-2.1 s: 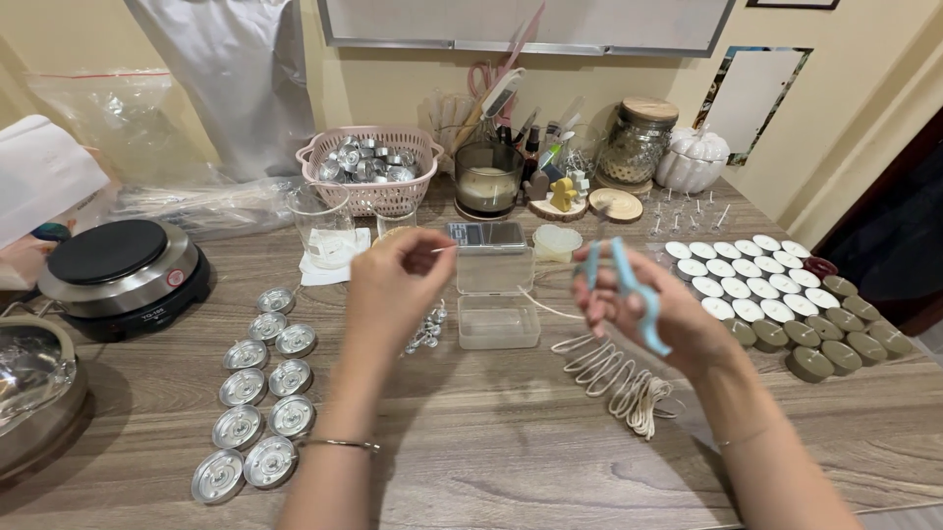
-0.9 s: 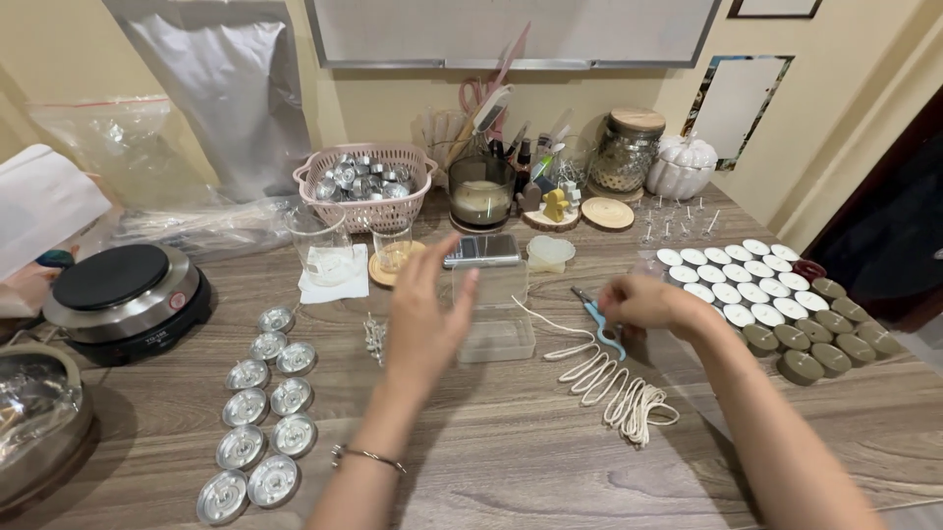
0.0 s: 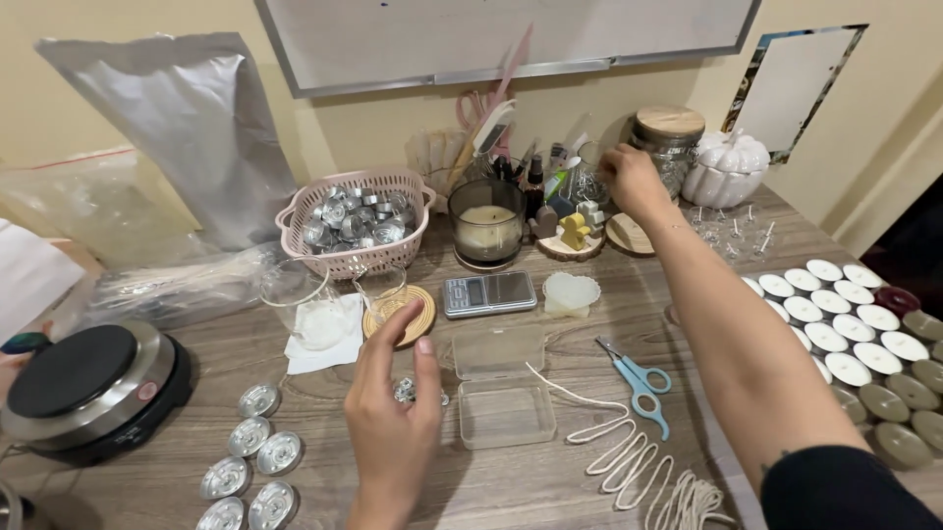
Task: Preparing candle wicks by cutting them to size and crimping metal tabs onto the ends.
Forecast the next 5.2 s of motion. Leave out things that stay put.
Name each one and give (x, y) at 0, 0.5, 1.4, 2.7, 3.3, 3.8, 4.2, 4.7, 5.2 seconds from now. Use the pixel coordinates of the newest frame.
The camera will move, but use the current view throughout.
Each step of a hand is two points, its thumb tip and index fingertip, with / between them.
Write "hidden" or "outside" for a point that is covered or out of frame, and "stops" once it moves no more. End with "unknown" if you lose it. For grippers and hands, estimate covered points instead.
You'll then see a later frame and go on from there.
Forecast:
white wick string: (645, 474) (645, 474) (645, 474) (645, 474) (660, 491) (615, 453) (608, 413) (603, 366) (580, 354)
glass cup holding wicks: (594, 177) (619, 147) outside outside outside stops
clear hinged plastic box: (502, 390) (502, 390) (502, 390) (438, 427) (436, 454) stops
left hand: (424, 343)/(413, 306) (402, 356)/(366, 311) outside/(354, 464) outside/(395, 471) (572, 484)/(567, 411) (627, 506)/(608, 494) (594, 471)/(599, 448) (595, 425)/(610, 431) (568, 414)/(576, 392)
right hand: (602, 171)/(602, 165) (634, 151)/(634, 143) (517, 501)/(493, 432) (498, 481)/(492, 459) outside/(652, 495) (631, 493)/(626, 473) (651, 481)/(635, 406) (622, 422)/(594, 408) (581, 407)/(564, 399)

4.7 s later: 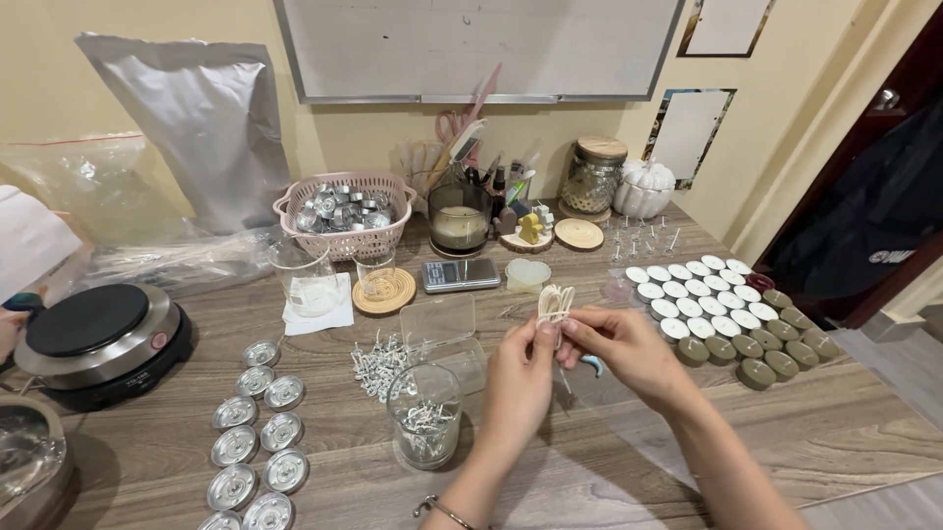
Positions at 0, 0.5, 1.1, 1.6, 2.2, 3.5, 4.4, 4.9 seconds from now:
white wick string: (554, 314) (535, 305) (535, 310) (550, 316) (569, 316) (604, 347) (575, 355) (577, 331)
left hand: (550, 323)/(559, 336) (532, 316)/(536, 312) (533, 323)/(528, 303) (546, 328)/(555, 317) (565, 337)/(562, 316) (598, 366)/(587, 353) (585, 365)/(568, 345) (587, 355)/(570, 323)
right hand: (568, 331)/(548, 328) (540, 322)/(527, 323) (568, 303)/(555, 315) (596, 278)/(592, 278) (597, 279)/(601, 269) (597, 330)/(582, 334) (590, 343)/(581, 334) (606, 351)/(602, 335)

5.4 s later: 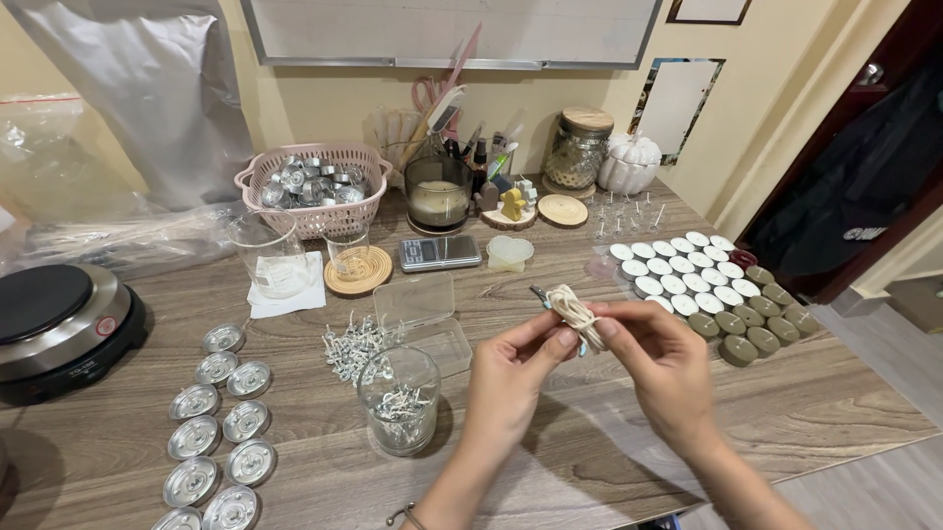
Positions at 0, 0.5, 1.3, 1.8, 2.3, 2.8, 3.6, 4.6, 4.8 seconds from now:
left hand: (569, 334)/(571, 308) (569, 336)/(561, 305) (574, 339)/(578, 302) (565, 328)/(561, 290) (560, 326)/(563, 298) (571, 333)/(561, 286) (569, 336)/(576, 320) (567, 340)/(560, 324) (562, 338)/(554, 326)
right hand: (606, 329)/(600, 311) (587, 326)/(574, 305) (600, 342)/(594, 306) (598, 346)/(596, 326) (587, 349)/(584, 339) (596, 344)/(591, 336) (600, 343)/(616, 315) (576, 337)/(581, 308) (574, 333)/(581, 309)

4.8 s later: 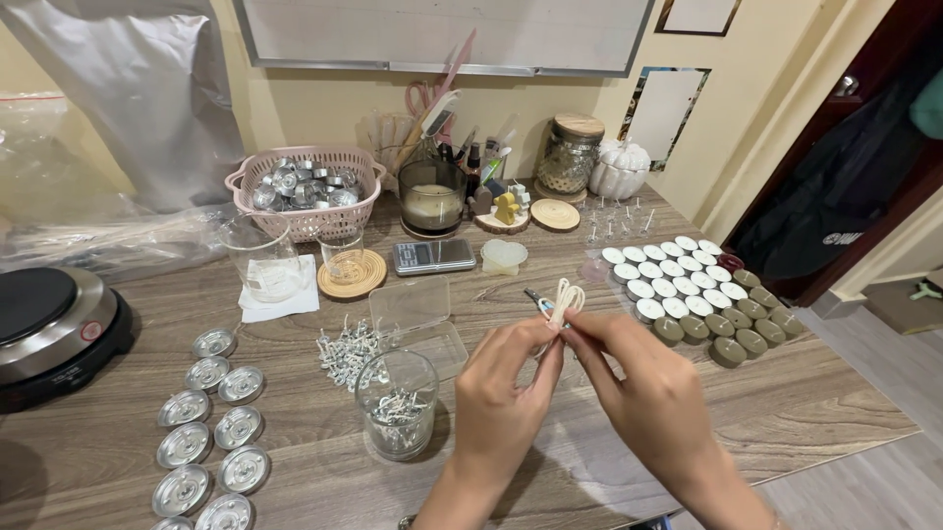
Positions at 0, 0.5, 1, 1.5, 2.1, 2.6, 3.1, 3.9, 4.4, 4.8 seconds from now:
white wick string: (561, 311) (541, 306) (539, 307) (557, 316) (442, 124) (397, 131) hidden hidden hidden hidden
glass cup holding wicks: (398, 403) (398, 403) (398, 403) (398, 403) (398, 403) (398, 403) (398, 403) (398, 403) (389, 408) (381, 424)
clear hinged plastic box: (417, 327) (417, 327) (417, 327) (417, 327) (417, 327) (417, 327) (417, 327) (417, 327) (407, 343) (451, 344)
left hand: (558, 345)/(551, 333) (548, 337)/(544, 330) (548, 334)/(543, 324) (557, 331)/(542, 307) (396, 217)/(340, 168) (344, 246)/(293, 215) (344, 230)/(300, 204) (451, 435)/(356, 310) (431, 424)/(327, 334) (419, 445)/(328, 369)
right hand: (571, 340)/(577, 316) (558, 322)/(554, 307) (557, 320)/(566, 301) (552, 326)/(531, 299) (451, 121)/(443, 117) (406, 131)/(396, 126) (395, 136)/(404, 134) (475, 321)/(468, 300) (431, 325)/(430, 322) (472, 319)/(475, 302)

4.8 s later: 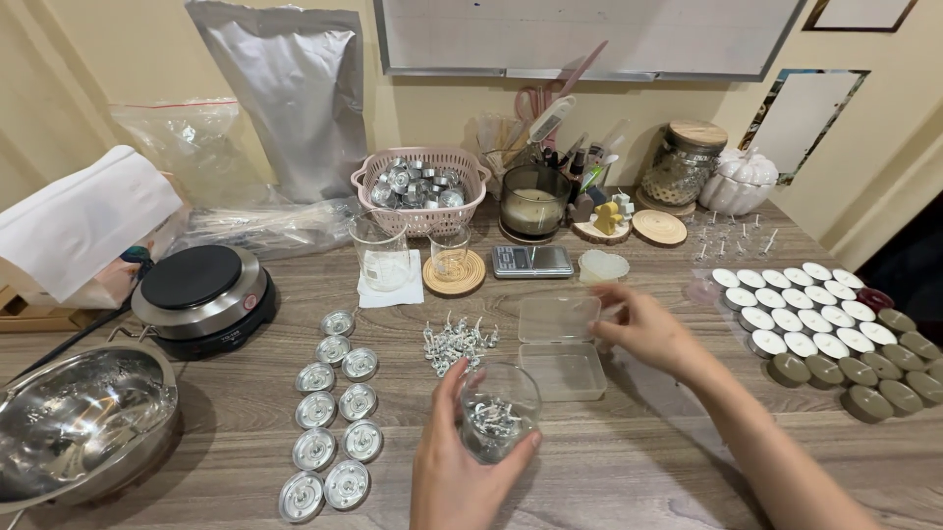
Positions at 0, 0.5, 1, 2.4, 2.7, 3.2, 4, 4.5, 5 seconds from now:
glass cup holding wicks: (497, 412) (495, 429) (494, 429) (522, 384) (560, 302) stops
clear hinged plastic box: (561, 347) (561, 358) (561, 358) (595, 366) (631, 408) (569, 387) (556, 389) stops
pile of tabbed wicks: (458, 343) (458, 343) (458, 343) (458, 343) (458, 343) (458, 343) (460, 352) (511, 360) (561, 394)
left hand: (538, 439)/(456, 353) (530, 473)/(434, 373) (447, 464)/(396, 378) (571, 399)/(494, 312) (600, 304)/(524, 246) (515, 284)/(478, 260) (456, 368)/(456, 359) (499, 346)/(498, 337) (553, 384)/(562, 373)
right hand: (587, 325)/(590, 308) (494, 375)/(445, 299) (472, 383)/(446, 309) (625, 349)/(622, 347) (656, 368)/(655, 377) (599, 354)/(591, 359) (485, 350)/(479, 347) (550, 371)/(546, 373) (595, 376)/(587, 377)

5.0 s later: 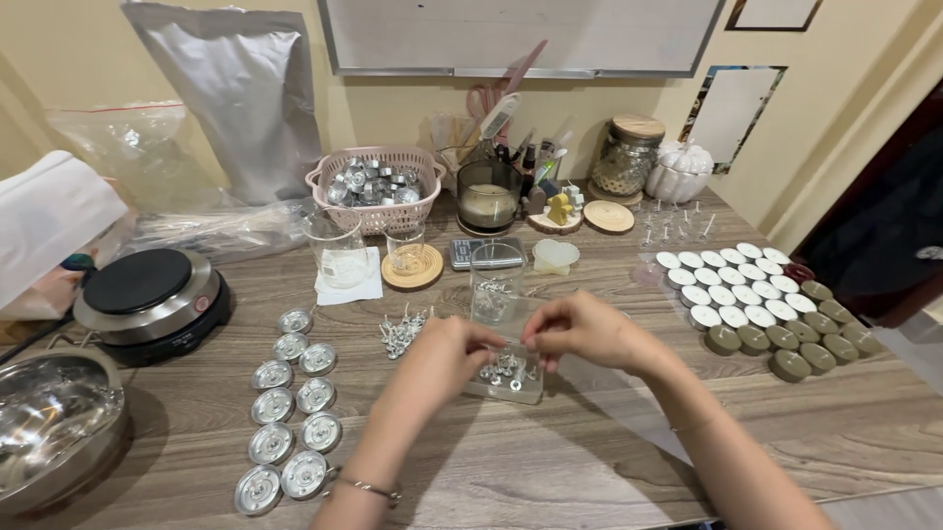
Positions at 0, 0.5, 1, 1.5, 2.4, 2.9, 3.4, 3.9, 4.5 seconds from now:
left hand: (492, 356)/(502, 346) (440, 379)/(389, 318) (419, 361)/(402, 334) (418, 344)/(405, 332) (413, 336)/(410, 324) (411, 364)/(366, 335) (395, 341)/(390, 335) (489, 345)/(484, 334) (392, 363)/(388, 361)
right hand: (532, 347)/(526, 348) (438, 333)/(404, 307) (426, 357)/(416, 335) (422, 341)/(422, 330) (538, 337)/(538, 339) (414, 348)/(393, 307) (397, 339)/(402, 338) (502, 342)/(497, 340) (555, 276)/(554, 269)

